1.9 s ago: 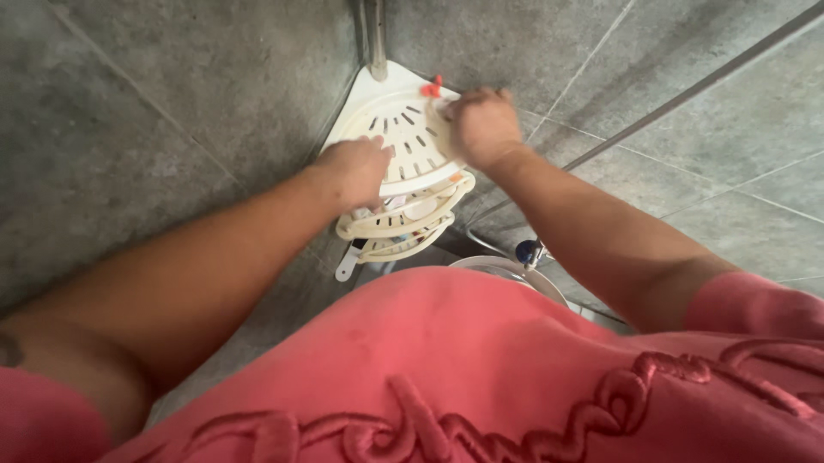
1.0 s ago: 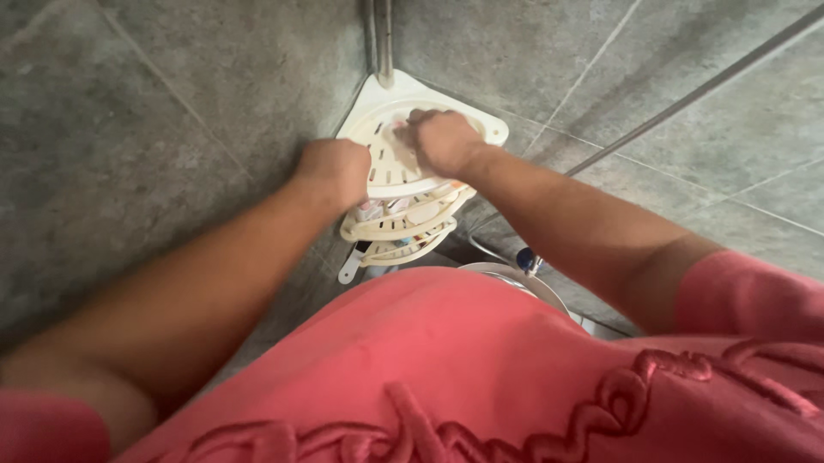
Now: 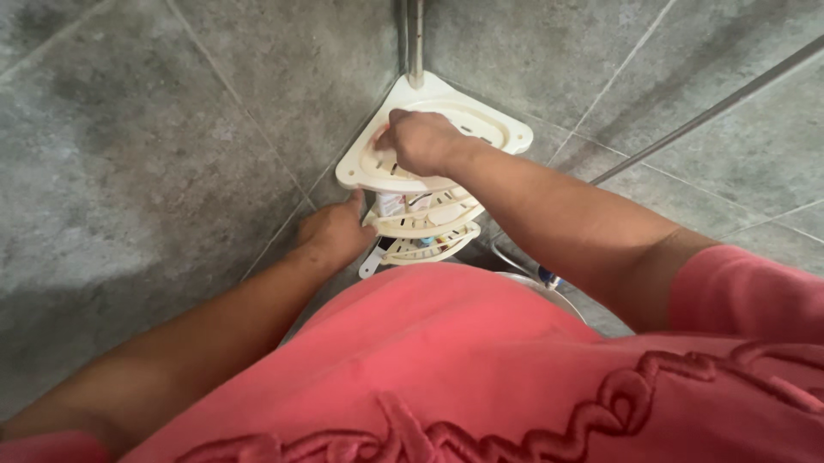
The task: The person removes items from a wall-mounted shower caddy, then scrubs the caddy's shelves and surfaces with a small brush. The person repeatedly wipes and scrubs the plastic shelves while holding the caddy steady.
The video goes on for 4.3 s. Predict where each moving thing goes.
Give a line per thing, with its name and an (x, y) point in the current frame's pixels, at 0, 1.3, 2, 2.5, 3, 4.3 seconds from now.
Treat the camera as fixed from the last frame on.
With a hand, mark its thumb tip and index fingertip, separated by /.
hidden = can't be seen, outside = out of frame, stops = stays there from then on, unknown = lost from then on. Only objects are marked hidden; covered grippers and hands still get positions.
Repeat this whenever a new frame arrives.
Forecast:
small white scrubber with red loop: (384, 141) (407, 165) (433, 171) (450, 168) (475, 156) (492, 136)
left hand: (373, 231)/(354, 187) (360, 207)/(368, 179) (356, 193)/(359, 190) (360, 201)/(373, 189) (360, 201)/(373, 187) (363, 201)/(371, 195)
right hand: (399, 156)/(378, 151) (424, 184)/(412, 184) (455, 217)/(427, 179) (468, 224)/(458, 177) (501, 193)/(484, 156) (513, 146)/(513, 142)

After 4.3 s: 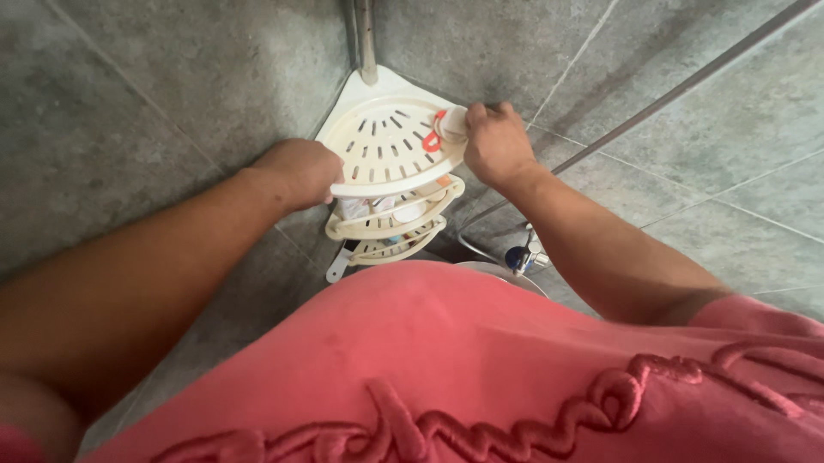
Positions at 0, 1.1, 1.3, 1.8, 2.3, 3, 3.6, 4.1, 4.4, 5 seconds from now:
small white scrubber with red loop: (452, 125) (417, 128) (398, 141) (402, 104) (377, 119) (349, 105) (333, 134) (399, 94) (383, 83) (402, 118)
left hand: (322, 198)/(329, 191) (365, 207)/(372, 142) (368, 205)/(373, 141) (362, 205)/(367, 147) (364, 207)/(364, 160) (362, 200)/(366, 161) (358, 191)/(364, 169) (360, 184)/(366, 163) (360, 192)/(366, 166) (359, 206)/(367, 164)
right hand: (474, 135)/(474, 130) (412, 154)/(413, 144) (405, 159)/(406, 146) (414, 125)/(405, 112) (373, 129)/(373, 131) (363, 124)/(329, 119) (358, 151)/(339, 126) (418, 121)/(412, 94) (398, 121)/(394, 82) (417, 142)/(411, 125)

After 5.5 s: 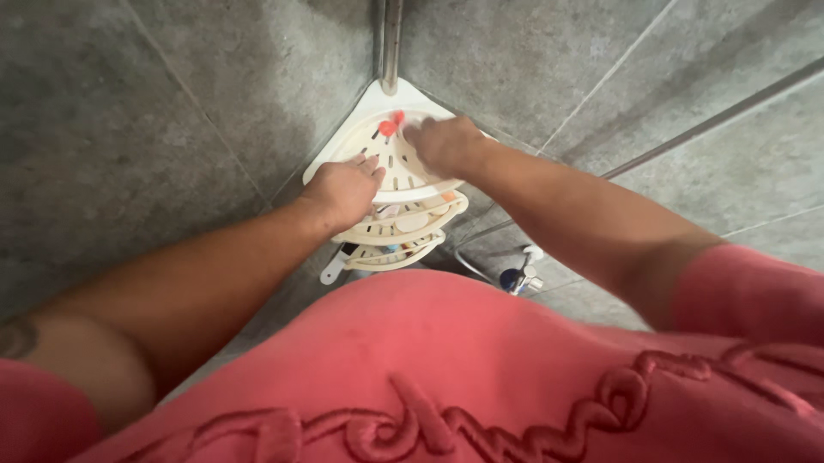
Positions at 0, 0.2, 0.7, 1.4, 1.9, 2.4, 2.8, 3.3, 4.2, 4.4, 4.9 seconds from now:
small white scrubber with red loop: (409, 130) (417, 146) (442, 175) (420, 136) (396, 140) (395, 146) (393, 163) (400, 143) (340, 166) (318, 189) (362, 122)
left hand: (366, 212)/(376, 170) (366, 212)/(375, 172) (364, 216)/(372, 173) (367, 211)/(374, 169) (364, 211)/(373, 169) (362, 215)/(371, 172) (361, 212)/(372, 170) (373, 216)/(386, 205) (396, 248)/(410, 225) (391, 246)/(411, 224) (408, 241)/(424, 219)
right hand: (426, 150)/(414, 139) (444, 166)/(431, 161) (462, 172)/(435, 180) (421, 151)/(429, 145) (398, 159)/(410, 157) (417, 161)/(398, 143) (424, 173)/(404, 166) (402, 150)/(397, 141) (343, 164)/(333, 161) (328, 194)/(315, 185) (370, 124)/(351, 118)

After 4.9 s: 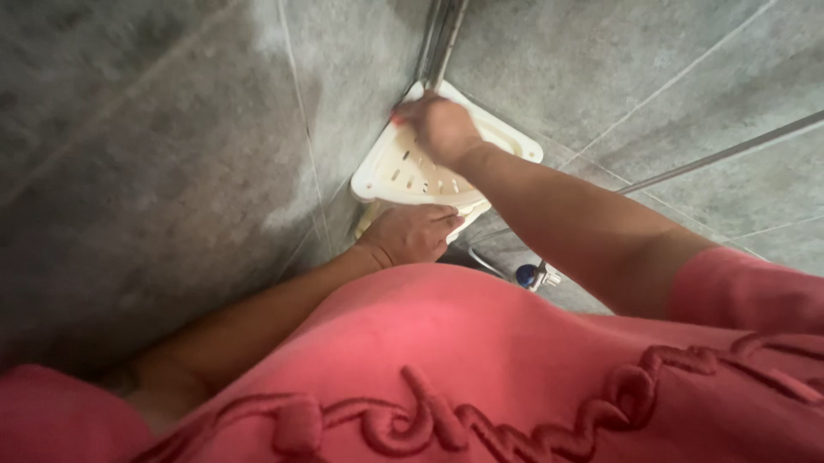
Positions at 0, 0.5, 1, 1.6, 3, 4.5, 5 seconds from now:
small white scrubber with red loop: (404, 118) (477, 182) (498, 173) (458, 161) (429, 133) (499, 172) (457, 139)
left hand: (446, 238)/(462, 217) (428, 214)/(418, 211) (421, 212)/(426, 196) (411, 206)/(424, 193) stops
right hand: (413, 121)/(394, 114) (487, 186)/(471, 186) (519, 187)/(499, 181) (456, 167)/(460, 163) (447, 133)/(426, 115) (506, 180)/(503, 181) (459, 137)/(460, 126)

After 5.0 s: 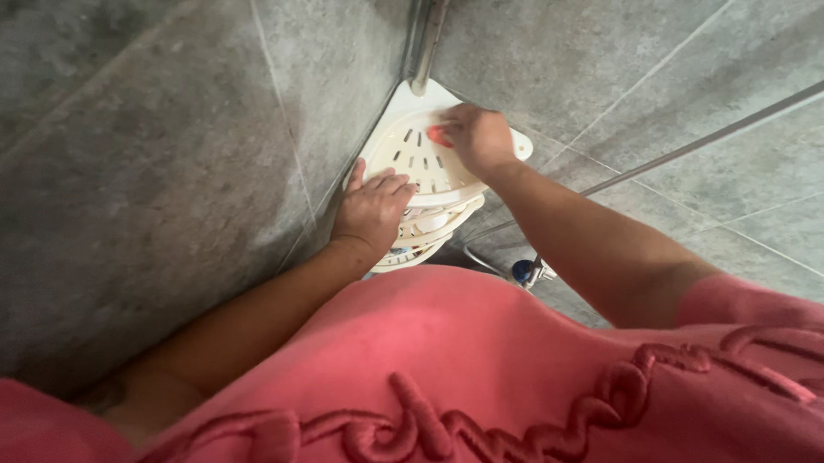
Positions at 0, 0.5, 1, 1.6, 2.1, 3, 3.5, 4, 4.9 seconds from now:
small white scrubber with red loop: (442, 131) (383, 160) (437, 159) (389, 156) (414, 178) (422, 169) (397, 143) (408, 162) (467, 88)
right hand: (443, 129)/(444, 118) (401, 168)/(388, 159) (450, 171)/(433, 158) (391, 173)/(381, 150) (427, 192)/(418, 185) (432, 175)/(423, 171) (398, 150)/(395, 144) (423, 176)/(416, 170) (487, 97)/(480, 86)

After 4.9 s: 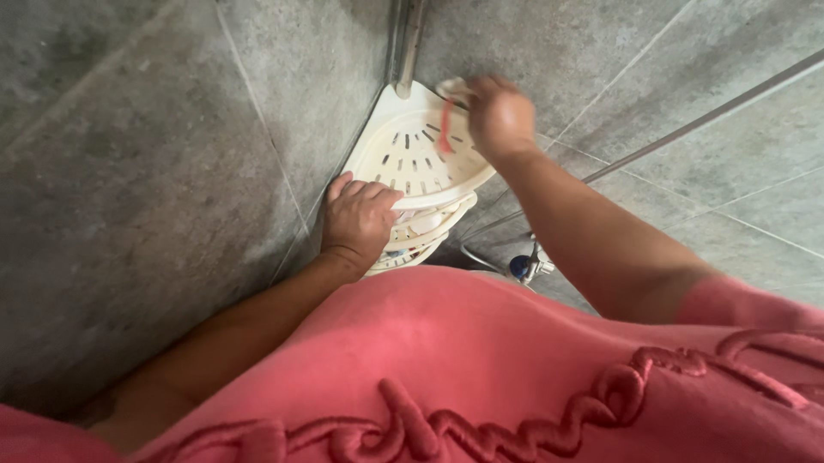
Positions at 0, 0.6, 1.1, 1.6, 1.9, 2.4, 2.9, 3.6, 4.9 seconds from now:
small white scrubber with red loop: (453, 93) (416, 93) (377, 88) (371, 132) (358, 157) (416, 99) (414, 127) (441, 128) (398, 158)
right hand: (473, 100)/(465, 90) (423, 110)/(425, 102) (395, 97)/(393, 96) (377, 142)/(378, 140) (371, 160)/(363, 156) (422, 93)/(419, 88) (423, 130)/(412, 124) (451, 139)/(445, 128) (400, 169)/(395, 156)

